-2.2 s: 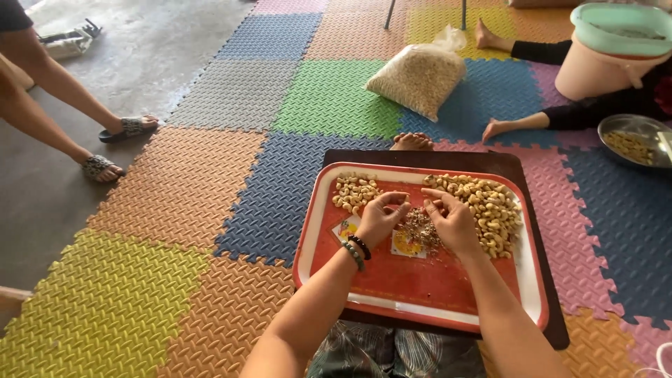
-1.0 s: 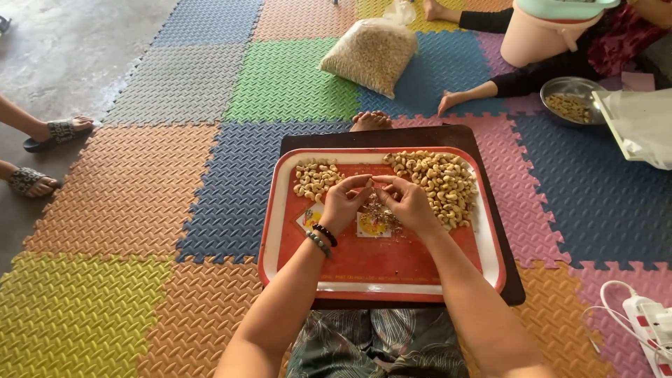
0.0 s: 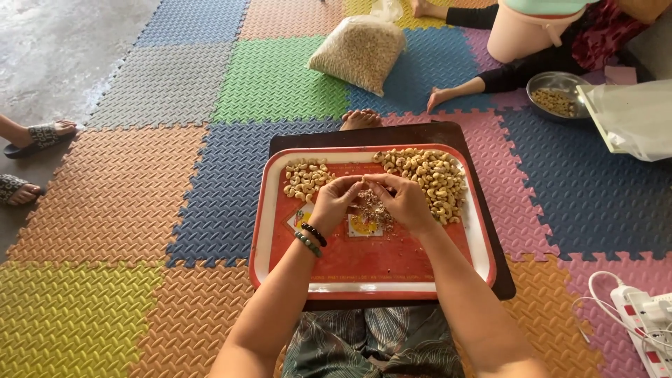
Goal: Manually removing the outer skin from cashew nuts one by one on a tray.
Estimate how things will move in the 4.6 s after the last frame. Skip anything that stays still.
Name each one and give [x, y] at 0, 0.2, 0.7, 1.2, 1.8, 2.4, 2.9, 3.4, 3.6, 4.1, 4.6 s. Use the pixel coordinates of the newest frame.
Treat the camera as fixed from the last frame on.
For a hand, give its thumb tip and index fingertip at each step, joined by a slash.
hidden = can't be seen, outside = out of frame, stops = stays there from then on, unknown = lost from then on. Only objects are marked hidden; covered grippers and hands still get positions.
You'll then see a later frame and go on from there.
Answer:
small dark-handled peeling knife: [387, 191] [410, 199] [458, 215] [387, 189] stops
right hand: [370, 185]/[363, 177] [421, 161]/[421, 139] [411, 170]/[410, 155] [372, 187]/[365, 176] [368, 187]/[362, 174] [368, 182]/[362, 175] stops

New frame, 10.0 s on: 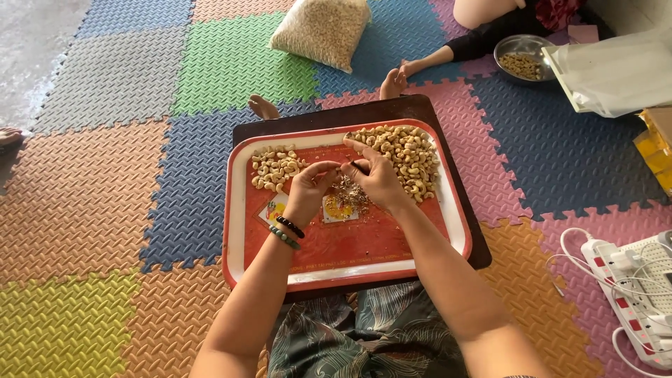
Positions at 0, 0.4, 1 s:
left hand: [331, 172]/[336, 164] [321, 166]/[325, 157] [322, 166]/[321, 153]
right hand: [342, 168]/[345, 142] [335, 172]/[329, 161] [336, 170]/[330, 158]

